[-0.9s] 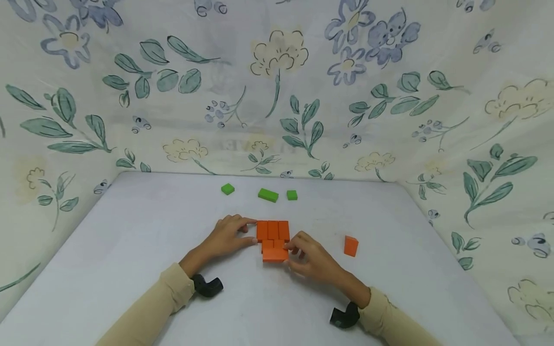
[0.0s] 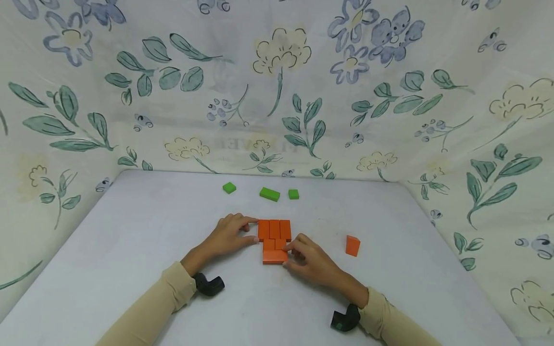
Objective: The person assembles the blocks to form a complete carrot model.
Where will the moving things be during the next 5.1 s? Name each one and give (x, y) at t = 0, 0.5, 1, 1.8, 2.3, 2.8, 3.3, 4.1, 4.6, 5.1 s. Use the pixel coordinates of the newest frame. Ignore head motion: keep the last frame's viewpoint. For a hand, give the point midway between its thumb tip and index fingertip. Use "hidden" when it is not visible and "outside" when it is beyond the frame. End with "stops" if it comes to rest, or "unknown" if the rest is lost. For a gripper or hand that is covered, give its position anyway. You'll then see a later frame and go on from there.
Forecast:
orange triangular block: (352, 245) (352, 245) (352, 245) (352, 245) (352, 245) (351, 241) (349, 237) (344, 240) (345, 241) (324, 246)
right hand: (279, 259) (279, 258) (279, 259) (280, 259) (280, 258) (326, 235) (346, 245) (349, 247) (349, 243) (330, 247)

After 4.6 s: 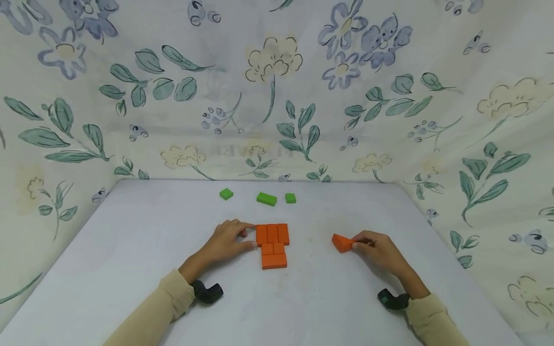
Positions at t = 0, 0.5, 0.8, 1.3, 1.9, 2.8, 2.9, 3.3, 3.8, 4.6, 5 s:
orange triangular block: (342, 243) (321, 249) (305, 252) (287, 262) (276, 269) stops
right hand: (346, 245) (327, 250) (312, 252) (292, 261) (282, 266) (278, 267) (278, 267) (283, 259) (279, 207) (268, 201) (268, 206)

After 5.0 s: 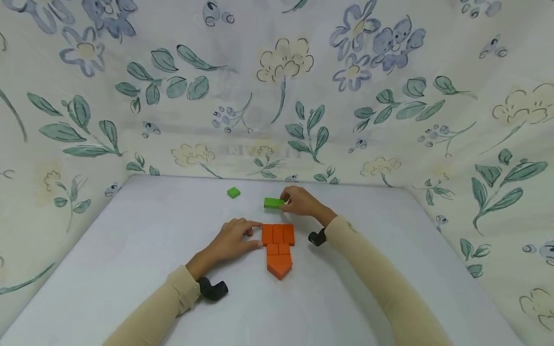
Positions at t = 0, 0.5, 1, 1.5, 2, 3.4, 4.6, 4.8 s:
green rectangular block: (274, 204) (278, 220) stops
small green square block: (297, 198) (297, 198) (297, 198) (297, 198) (297, 198) (297, 199) (293, 209) (291, 212)
right hand: (275, 205) (278, 219) (273, 220) (273, 219) (275, 215) (295, 200) (292, 212) (291, 215)

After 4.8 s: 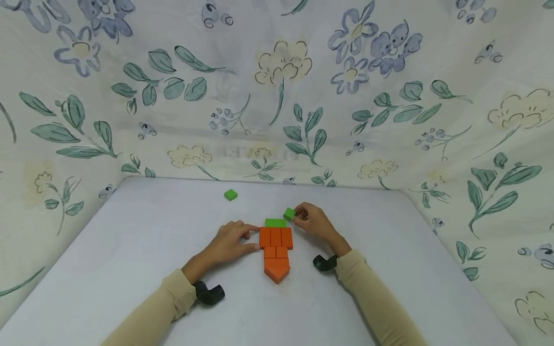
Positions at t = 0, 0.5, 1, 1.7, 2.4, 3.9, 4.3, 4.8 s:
small green square block: (230, 195) (230, 195) (230, 195) (230, 195) (230, 195) (231, 194) (242, 193) (260, 209)
left hand: (254, 239) (254, 239) (254, 239) (253, 239) (254, 238) (222, 197) (233, 195) (250, 211)
right hand: (288, 217) (288, 220) (286, 219) (287, 234) (286, 238) stops

